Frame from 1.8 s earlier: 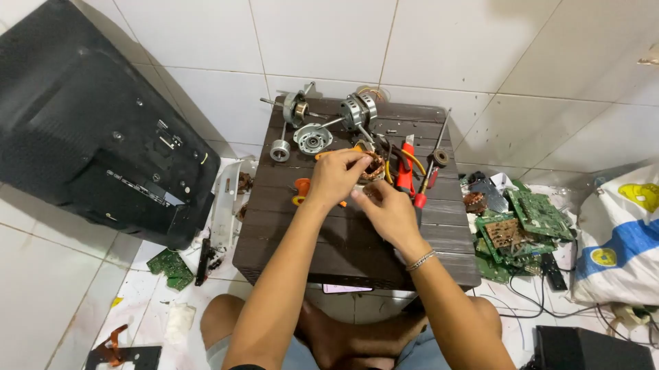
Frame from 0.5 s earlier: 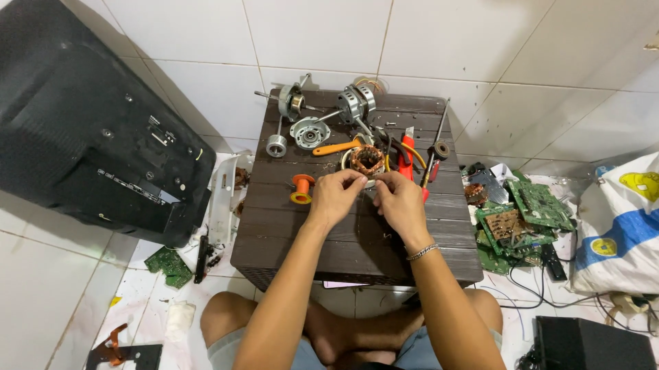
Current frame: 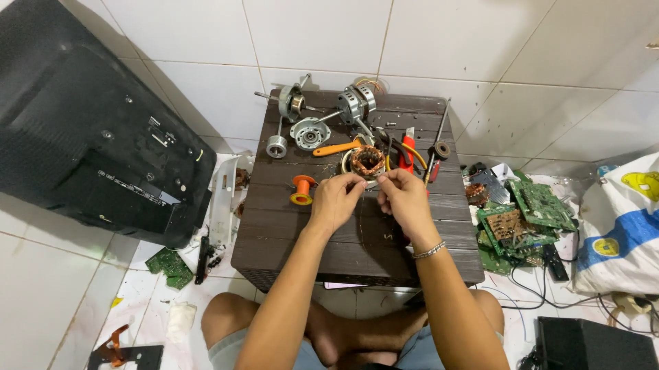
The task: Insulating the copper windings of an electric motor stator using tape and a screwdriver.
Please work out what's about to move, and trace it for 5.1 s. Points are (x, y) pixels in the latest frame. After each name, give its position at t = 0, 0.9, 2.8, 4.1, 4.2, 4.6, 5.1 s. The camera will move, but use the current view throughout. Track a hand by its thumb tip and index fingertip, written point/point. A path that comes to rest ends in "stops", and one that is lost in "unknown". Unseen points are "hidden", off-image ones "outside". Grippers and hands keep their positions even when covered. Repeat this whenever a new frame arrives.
thin binding thread: (362, 211) hidden hidden (387, 182) hidden hidden hidden
left hand: (361, 186)/(363, 184) (364, 183)/(365, 183) (337, 136)/(354, 168) (375, 183)/(373, 164) (376, 175)/(375, 167) stops
right hand: (383, 179)/(378, 179) (507, 156)/(498, 109) unknown

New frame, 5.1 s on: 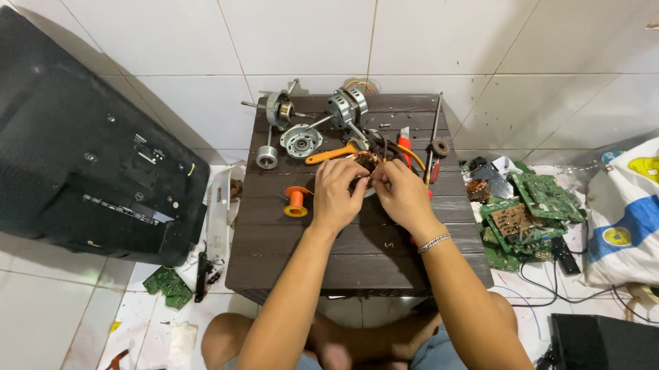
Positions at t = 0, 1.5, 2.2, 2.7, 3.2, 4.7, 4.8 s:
left hand: (366, 180)/(367, 175) (318, 175)/(322, 160) (355, 187)/(359, 173) (430, 202)/(426, 175) (451, 269)/(428, 261) (372, 186)/(366, 174) (369, 184)/(365, 175)
right hand: (375, 185)/(379, 181) (383, 188)/(380, 182) (555, 156)/(553, 148) unknown

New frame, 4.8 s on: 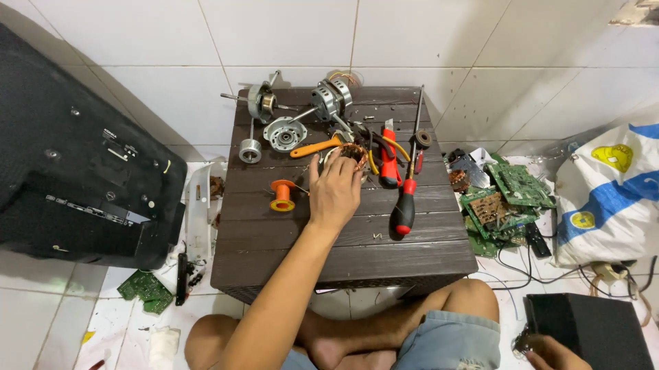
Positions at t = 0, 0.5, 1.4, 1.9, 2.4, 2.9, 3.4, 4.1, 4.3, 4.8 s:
right hand: (524, 356)/(529, 332) (359, 201)/(373, 177) (527, 257)/(514, 250) unknown

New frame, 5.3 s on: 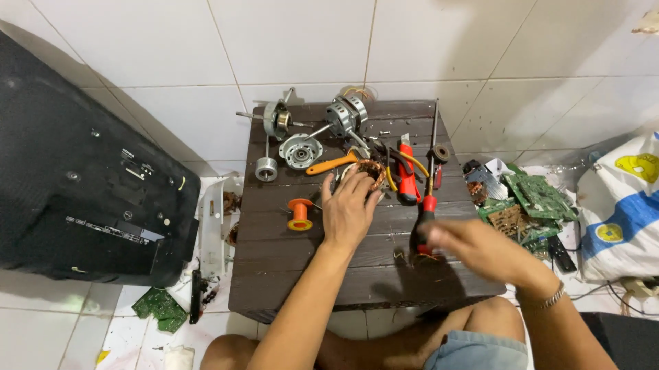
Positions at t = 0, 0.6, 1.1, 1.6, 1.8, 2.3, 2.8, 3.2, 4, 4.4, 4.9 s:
thin binding thread: (424, 257) hidden hidden (408, 261) (406, 258) (403, 259) hidden hidden hidden hidden hidden
left hand: (381, 195)/(372, 183) (375, 196)/(372, 182) (376, 191)/(377, 184) (372, 182)/(368, 181) (372, 181)/(367, 181) (374, 176)/(369, 176) (375, 181)/(370, 175) (371, 177)/(364, 180) (369, 196)/(371, 184) stops
right hand: (434, 235)/(423, 240) (385, 192)/(383, 189) (386, 197)/(381, 183) (390, 195)/(384, 189) (388, 196)/(382, 191) (381, 192)/(381, 189) (378, 196)/(380, 194) (377, 198)/(378, 195) (380, 218)/(371, 216) (385, 225)/(383, 217) (374, 205)/(374, 207)

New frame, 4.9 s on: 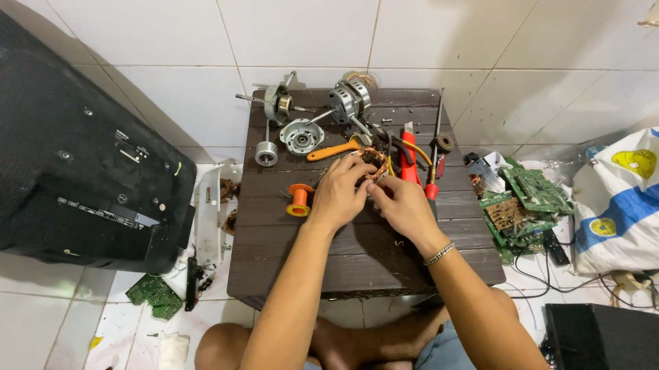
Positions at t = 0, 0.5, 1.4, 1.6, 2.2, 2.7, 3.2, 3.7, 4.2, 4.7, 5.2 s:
left hand: (369, 183)/(374, 173) (368, 177)/(374, 174) (367, 167)/(368, 167) (367, 168)/(367, 167) (367, 173)/(369, 170) (366, 185)/(366, 158) (366, 185)/(366, 153) (356, 168)/(350, 163) (340, 184)/(339, 174) (362, 199)/(370, 183) (388, 121)/(372, 151)
right hand: (374, 191)/(374, 193) (377, 187)/(378, 188) (378, 189)/(378, 189) (378, 190)/(376, 189) (380, 175)/(373, 176) (370, 164)/(362, 170) (361, 169)/(354, 174) (382, 202)/(370, 193) (467, 228)/(446, 229) (482, 154)/(463, 151) (394, 156)/(385, 133)

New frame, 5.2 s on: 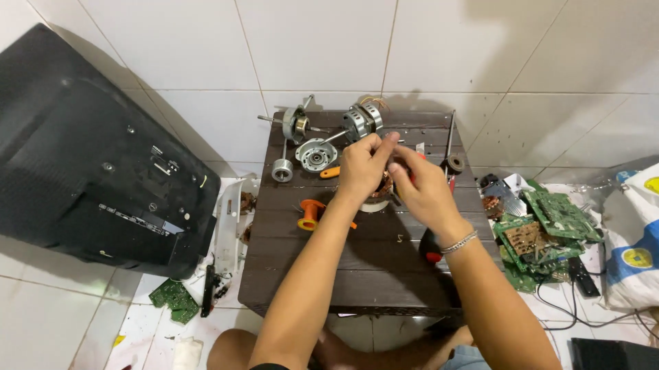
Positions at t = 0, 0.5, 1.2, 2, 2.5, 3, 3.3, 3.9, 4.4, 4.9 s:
left hand: (394, 137)/(380, 166) (386, 144)/(389, 167) (395, 154)/(398, 155) (367, 146)/(375, 158) (397, 148)/(404, 164) (388, 142)/(398, 156) (391, 141)/(392, 162) (365, 129)/(392, 143) (384, 136)/(405, 149) (381, 134)/(390, 164)
right hand: (400, 171)/(391, 149) (410, 151)/(406, 148) (391, 153)/(386, 157) (374, 178)/(372, 173) (398, 178)/(403, 170) (424, 153)/(421, 151) (418, 157)/(416, 158) (384, 163)/(371, 150) (410, 168)/(412, 170) (417, 167)/(417, 165)

